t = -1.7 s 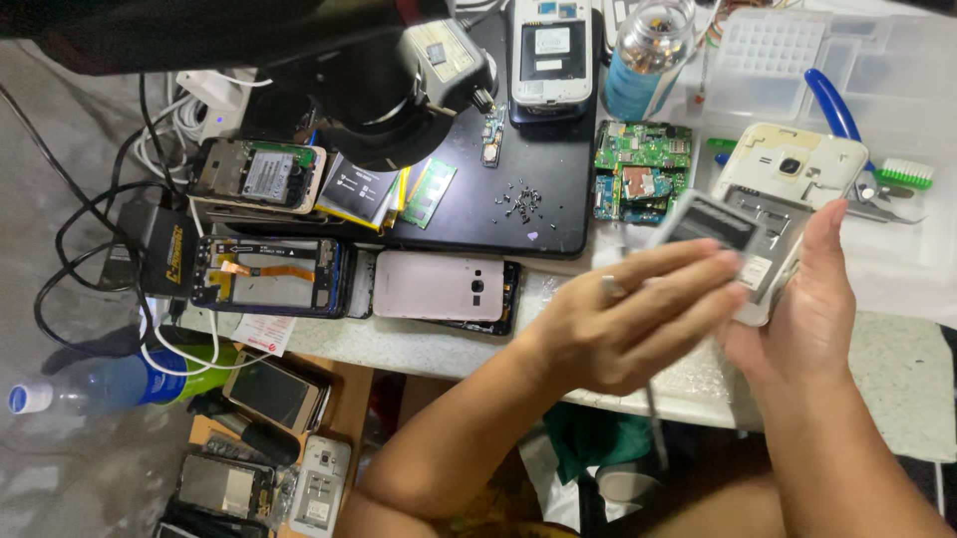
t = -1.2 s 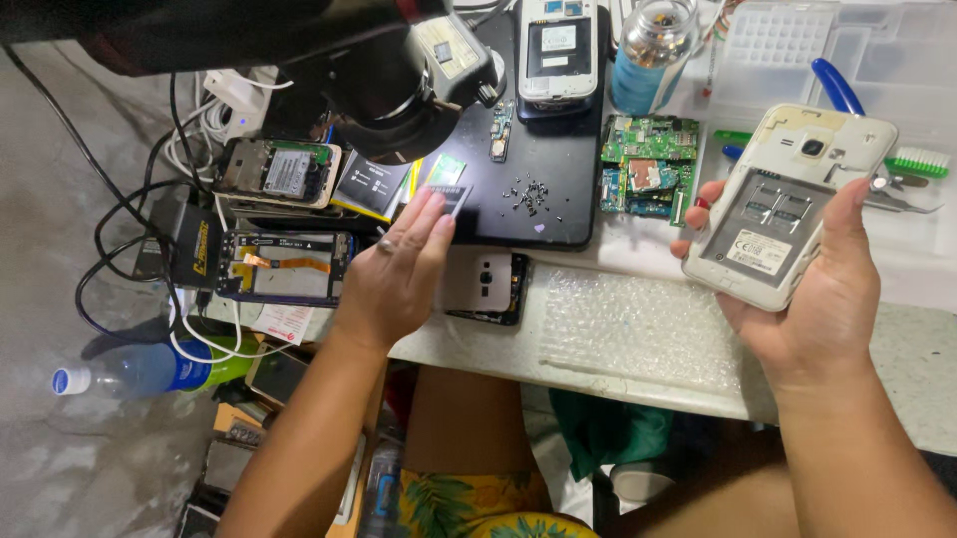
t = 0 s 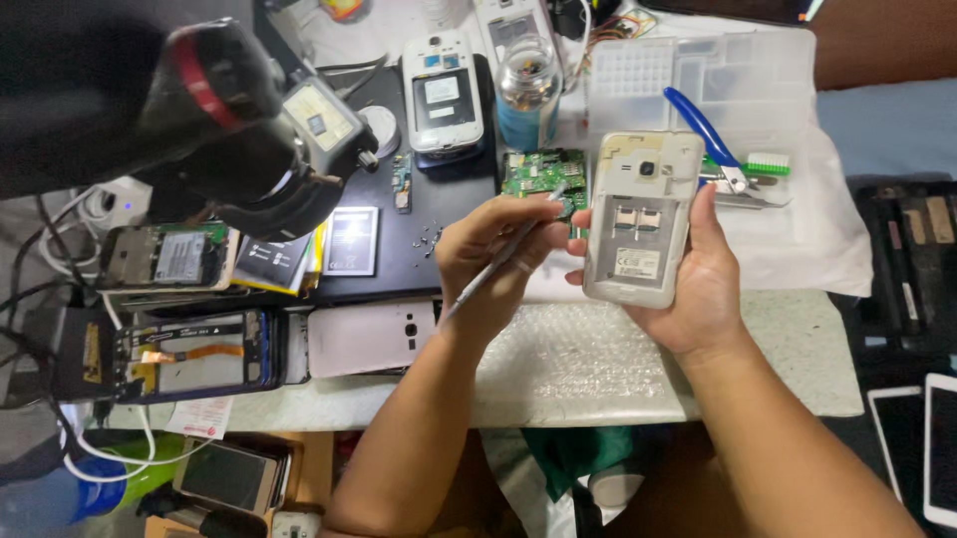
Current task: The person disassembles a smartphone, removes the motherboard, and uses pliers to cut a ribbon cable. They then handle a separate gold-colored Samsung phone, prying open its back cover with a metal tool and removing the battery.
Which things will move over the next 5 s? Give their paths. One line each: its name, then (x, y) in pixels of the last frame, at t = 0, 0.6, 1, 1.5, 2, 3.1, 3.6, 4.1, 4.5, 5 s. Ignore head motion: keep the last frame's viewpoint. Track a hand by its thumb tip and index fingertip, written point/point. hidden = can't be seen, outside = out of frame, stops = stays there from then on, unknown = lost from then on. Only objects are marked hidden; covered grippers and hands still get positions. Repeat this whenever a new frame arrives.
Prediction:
gold Samsung phone body: (643, 218) (638, 224) (645, 218) (654, 209) (651, 206) (667, 211) (673, 218) (691, 202) (681, 205) (663, 223)
metal pry tool: (501, 257) (468, 224) (479, 234) (495, 247) (509, 251) (561, 282) (549, 273) (530, 274) (546, 272) (540, 274)
black phone display panel: hidden hidden hidden hidden hidden (657, 204) (623, 204) (624, 205) (669, 202) (596, 209)
left hand: (554, 224)/(554, 206) (527, 203)/(541, 190) (541, 203)/(549, 191) (587, 247)/(564, 225) (588, 254)/(564, 229) (638, 287)/(604, 232) (624, 266)/(595, 223) (599, 249)/(595, 222) (624, 271)/(602, 222) (618, 269)/(602, 208)
right hand: (723, 185)/(617, 179) (713, 190)/(606, 187) (723, 186)/(615, 179) (736, 184)/(628, 169) (727, 184)/(635, 164) (658, 239)/(661, 171) (671, 236)/(662, 184) (741, 199)/(660, 183) (694, 220)/(654, 188) (668, 248)/(658, 185)

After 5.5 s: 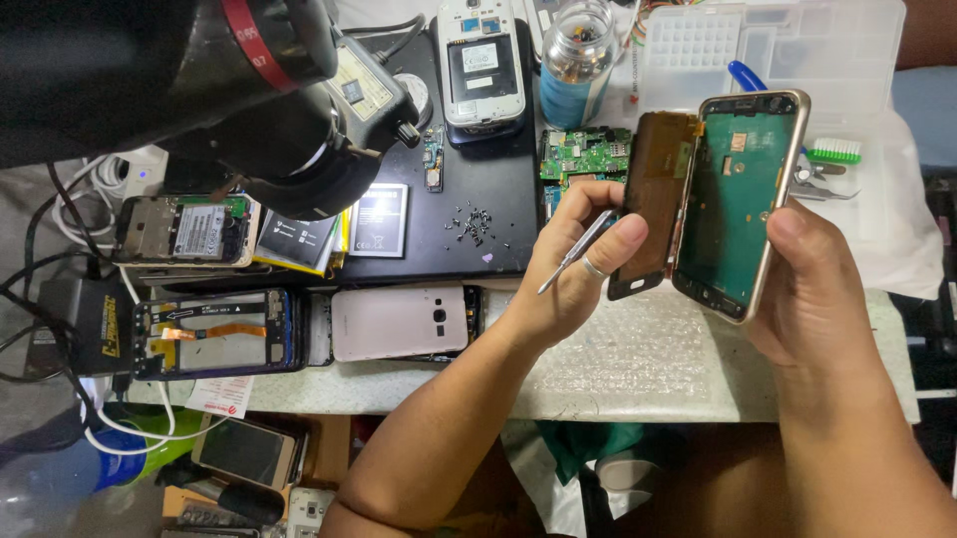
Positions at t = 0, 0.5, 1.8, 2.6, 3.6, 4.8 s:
gold Samsung phone body: (740, 205) (698, 202) (678, 209) (662, 230) (684, 256) (656, 282)
metal pry tool: (576, 251) (571, 246) (573, 247) (553, 245) (580, 268) (617, 280)
black phone display panel: (655, 203) (630, 203) hidden hidden hidden hidden
left hand: (633, 223)/(631, 202) (630, 233)/(628, 209) (627, 236)/(632, 206) (617, 218)/(618, 215) (632, 229)/(629, 204) (655, 262)/(648, 251)
right hand: (779, 210)/(715, 185) (663, 253)/(748, 150) (638, 269)/(799, 139) (685, 249)/(736, 155) (762, 185)/(686, 158) (712, 205)/(641, 188)

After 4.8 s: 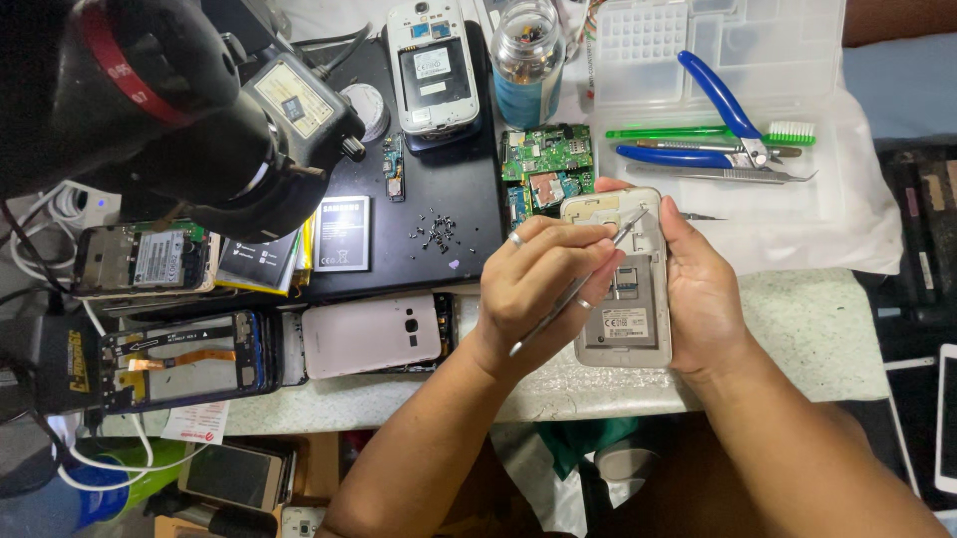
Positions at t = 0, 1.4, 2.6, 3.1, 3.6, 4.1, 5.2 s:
metal pry tool: (580, 281) (584, 295) (579, 293) (571, 290) (556, 276) (544, 273) (573, 295)
left hand: (617, 260)/(608, 250) (621, 270)/(605, 274) (612, 281)/(605, 271) (612, 277)/(596, 273) (602, 260)/(580, 259) (599, 249)/(579, 252) (612, 276)/(597, 271)

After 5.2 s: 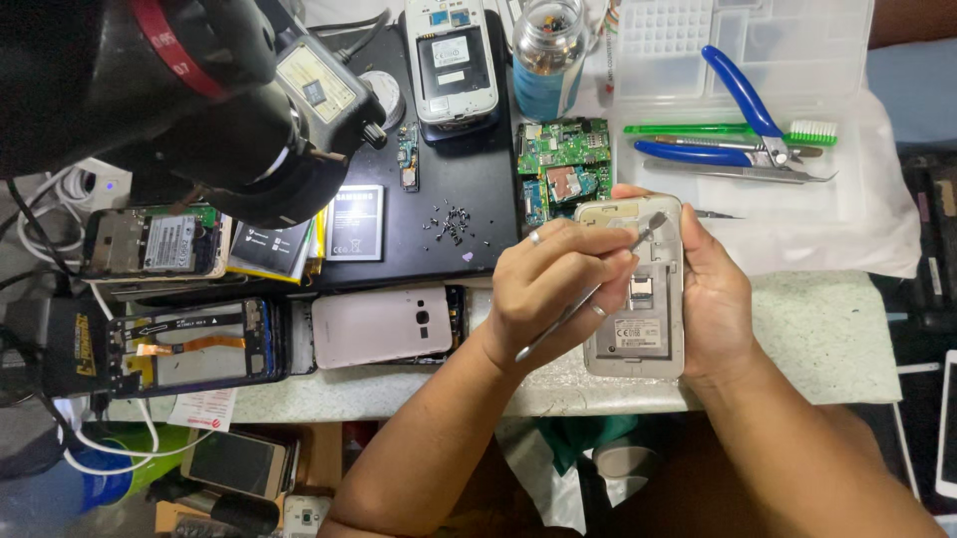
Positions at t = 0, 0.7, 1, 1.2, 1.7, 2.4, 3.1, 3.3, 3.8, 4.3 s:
gold Samsung phone body: (634, 285) (638, 284) (636, 286) (635, 288) (634, 288) (635, 295) (636, 290) (640, 289) (639, 290) (640, 308)
metal pry tool: (591, 288) (584, 285) (585, 288) (589, 286) (580, 284) (571, 283) (542, 228) (551, 260) (576, 267) (525, 276)
left hand: (631, 270)/(617, 265) (627, 266)/(610, 268) (630, 265)/(613, 266) (630, 263)/(614, 264) (625, 266)/(605, 266) (622, 268)/(603, 267) (592, 234)/(584, 221) (613, 251)/(605, 235) (621, 256)/(617, 247) (594, 266)/(584, 259)
right hand: (693, 206)/(623, 193) (699, 204)/(624, 194) (697, 207)/(624, 193) (696, 207)/(623, 195) (691, 209)/(621, 198) (692, 214)/(622, 201) (691, 206)/(614, 200) (694, 208)/(617, 197) (691, 210)/(618, 198) (668, 222)/(598, 229)

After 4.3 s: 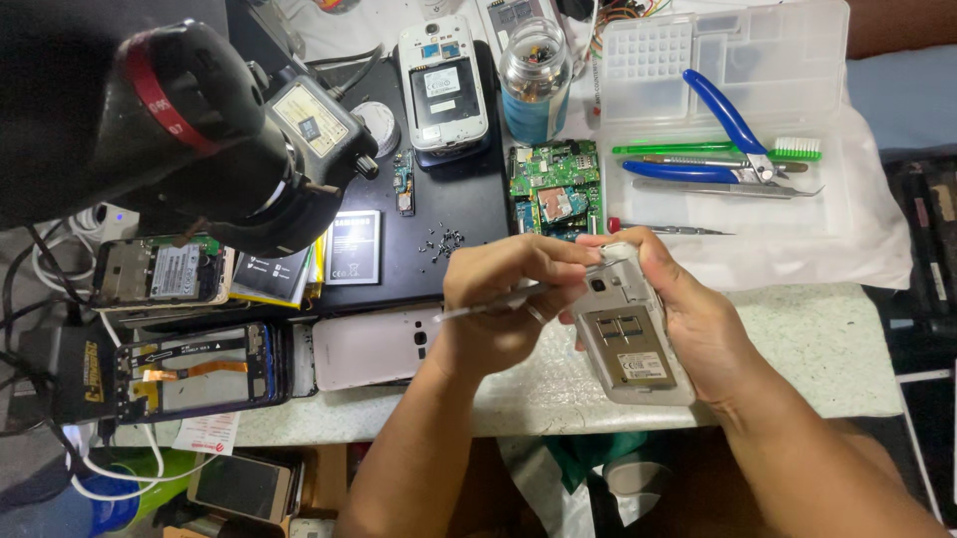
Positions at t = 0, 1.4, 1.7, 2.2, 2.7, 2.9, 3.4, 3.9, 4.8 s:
gold Samsung phone body: (631, 323) (618, 320) (624, 312) (637, 290) (631, 287) (628, 289) (644, 288) (742, 252) (701, 246)
metal pry tool: (516, 294) (509, 250) (499, 255) (597, 313) (609, 324) (608, 319) (546, 290) (570, 299) (585, 303)
left hand: (582, 283)/(572, 277) (560, 244)/(563, 231) (544, 244)/(553, 204) (620, 305)/(637, 280) (629, 312)/(635, 298) (621, 308)/(626, 294) (582, 271)/(583, 255) (651, 306)/(640, 304) (667, 321)/(656, 238)
right hand: (654, 239)/(588, 246) (638, 232)/(567, 245) (661, 220)/(586, 226) (694, 210)/(624, 202) (705, 220)/(632, 198) (697, 224)/(631, 202) (722, 209)/(649, 190) (869, 197)/(777, 159) (672, 271)/(701, 186)

